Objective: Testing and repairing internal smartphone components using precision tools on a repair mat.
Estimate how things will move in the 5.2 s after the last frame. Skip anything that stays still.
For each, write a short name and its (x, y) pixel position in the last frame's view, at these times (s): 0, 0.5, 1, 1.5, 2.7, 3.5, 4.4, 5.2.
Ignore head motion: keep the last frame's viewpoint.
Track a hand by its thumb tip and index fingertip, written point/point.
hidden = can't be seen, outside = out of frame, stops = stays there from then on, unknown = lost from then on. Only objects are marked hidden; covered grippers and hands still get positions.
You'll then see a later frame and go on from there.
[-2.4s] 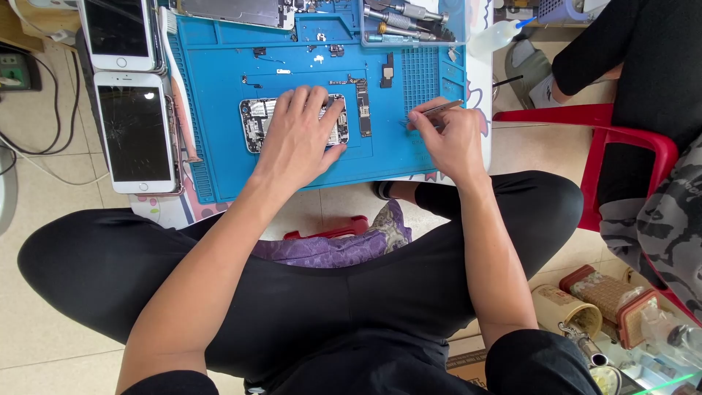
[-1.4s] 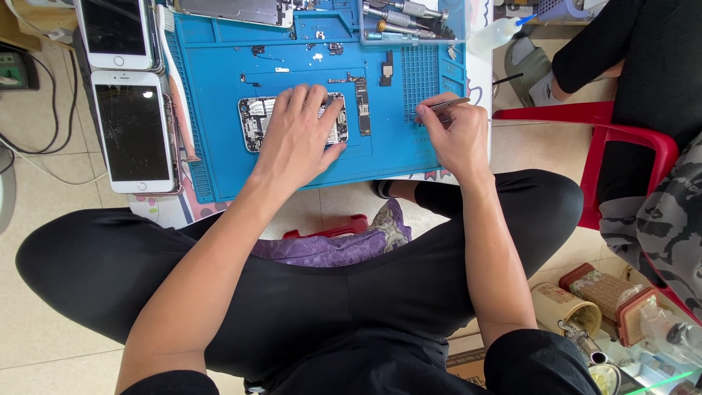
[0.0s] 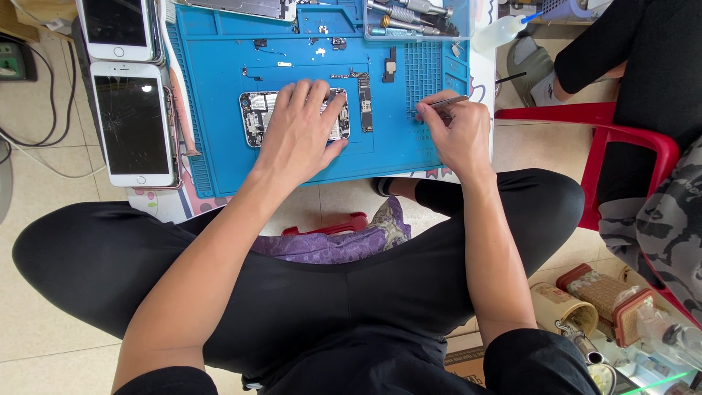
silver metal tweezers: (442, 104) (432, 111) (433, 112) (436, 110) (430, 112) (433, 123) (423, 155) (422, 155)
right hand: (424, 101)/(419, 103) (414, 111)/(410, 111) (413, 114)/(411, 112) (414, 112)/(412, 112) (411, 114)/(409, 115) (408, 129)/(407, 127) (400, 148)/(401, 145) (398, 150)/(399, 146)

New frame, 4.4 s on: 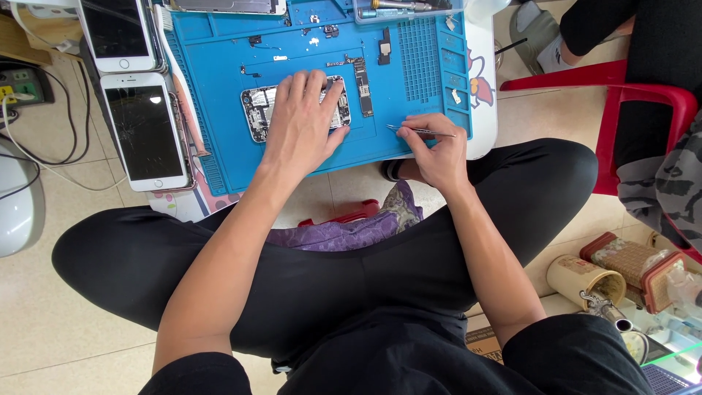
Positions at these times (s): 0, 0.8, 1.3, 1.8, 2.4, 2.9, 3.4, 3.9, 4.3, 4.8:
silver metal tweezers: (422, 132) (420, 133) (425, 113) (430, 107) (414, 72) (396, 57) stops
gray precision screwdriver: outside outside outside outside outside outside (402, 67) (372, 74) (364, 80) (359, 79)
left hand: (347, 126)/(336, 81) (348, 126)/(335, 80) (348, 125)/(335, 81) (348, 125)/(336, 82) (338, 130)/(332, 93) (335, 129)/(330, 97) (332, 131)/(328, 102) (334, 132)/(329, 98) (339, 130)/(330, 95) (342, 130)/(335, 91)
right hand: (401, 128)/(402, 125) (399, 130)/(400, 127) (413, 105)/(410, 105) (415, 101)/(416, 99) (454, 59)/(428, 60) outside (392, 68)/(395, 60) (355, 80)/(358, 73) (351, 85)/(353, 78) (345, 86)/(346, 74)

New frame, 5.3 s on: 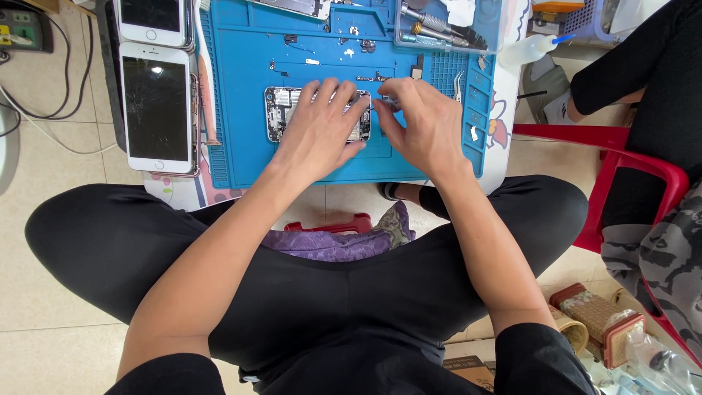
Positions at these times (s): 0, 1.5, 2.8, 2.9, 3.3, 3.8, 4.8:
gray precision screwdriver: (389, 101) (391, 104) (396, 105) (398, 105) (403, 106) (442, 80) (457, 17)
left hand: (360, 145)/(363, 105) (364, 142)/(362, 108) (364, 143)/(362, 104) (365, 144)/(362, 105) (372, 122)/(365, 109) (375, 115)/(368, 106) (384, 110)/(375, 107)
right hand: (377, 101)/(380, 89) (391, 102)/(388, 96) (398, 115)/(396, 105) (402, 116)/(399, 104) (403, 117)/(412, 105) (423, 84)/(444, 75) (462, 75)/(473, 82)

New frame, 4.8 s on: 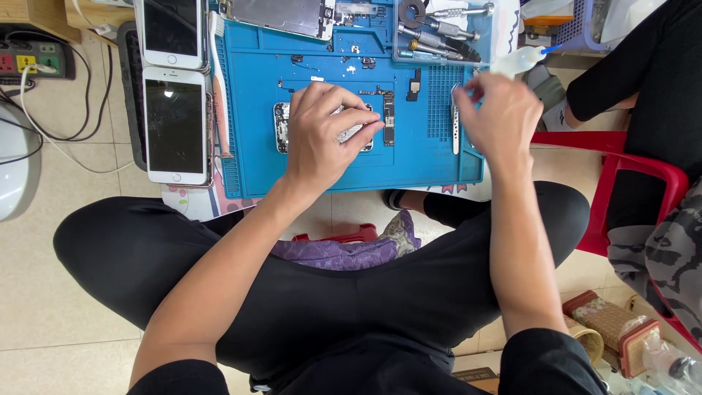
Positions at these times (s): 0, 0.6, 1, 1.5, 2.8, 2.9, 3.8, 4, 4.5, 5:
silver metal tweezers: (455, 121) (468, 130) (471, 131) (449, 155) (442, 120) (432, 128) (358, 176) (358, 176) (357, 172) (355, 164)
left hand: (384, 122)/(375, 119) (387, 123)/(383, 121) (387, 123)/(383, 120) (387, 123)/(382, 118) (384, 137)/(387, 128) (372, 137)/(376, 111) (352, 156)/(359, 116) (352, 156)/(360, 117) (351, 156)/(360, 117) (340, 142)/(350, 108)
right hand: (457, 88)/(468, 94) (461, 112)/(470, 119) (465, 117)/(470, 114) (440, 125)/(458, 108) (422, 128)/(409, 134) (415, 133)/(405, 139) (355, 175)/(354, 171) (356, 175)/(354, 173) (355, 172)/(353, 167) (355, 160)/(353, 156)

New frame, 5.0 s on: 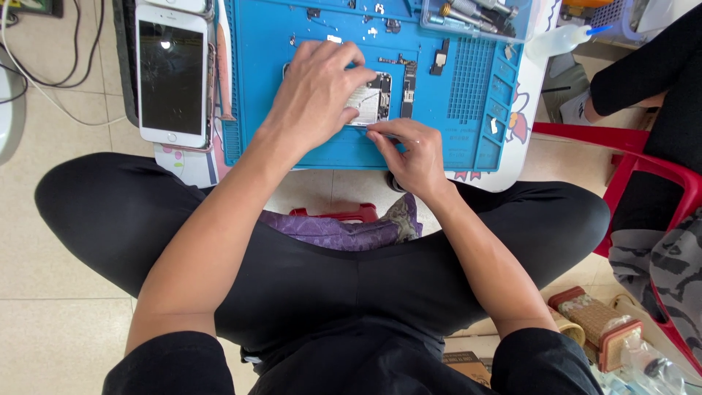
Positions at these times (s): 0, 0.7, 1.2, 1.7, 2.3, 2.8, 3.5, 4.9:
silver metal tweezers: (392, 136) (389, 137) (391, 137) (387, 137) (387, 138) (387, 137) (377, 135) (375, 135)
right hand: (370, 134)/(369, 129) (368, 137)/(367, 131) (372, 136)/(370, 132) (367, 136)/(367, 131) (365, 138)/(365, 132) (366, 138)/(366, 132) (356, 136)/(356, 131) (354, 135)/(353, 131)

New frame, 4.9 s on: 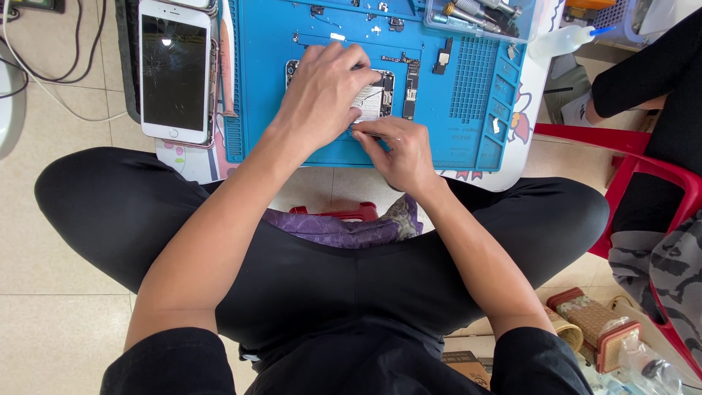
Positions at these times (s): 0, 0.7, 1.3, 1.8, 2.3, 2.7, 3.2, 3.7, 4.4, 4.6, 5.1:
silver metal tweezers: (376, 133) (375, 134) (376, 133) (469, 98) (538, 74) (514, 103) (500, 91) stops
gray precision screwdriver: (494, 3) (494, 3) (494, 3) (494, 3) (494, 3) (494, 3) (494, 3) outside (442, 100) (427, 99) (428, 97)
left hand: (358, 112)/(374, 78) (358, 112)/(374, 76) (358, 113)/(375, 75) (399, 119)/(399, 108) (406, 133)/(400, 132) (409, 234)/(380, 221) (377, 110)/(376, 94) (381, 123)/(385, 91) (376, 125)/(382, 102) stops
right hand: (355, 133)/(355, 129) (354, 133)/(353, 128) (350, 132)/(346, 128) (428, 95)/(413, 106) (485, 72)/(471, 88) (491, 95)/(482, 82) (492, 92)/(477, 84) outside (429, 101)/(442, 92) (409, 100)/(421, 93) (412, 99)/(423, 92)

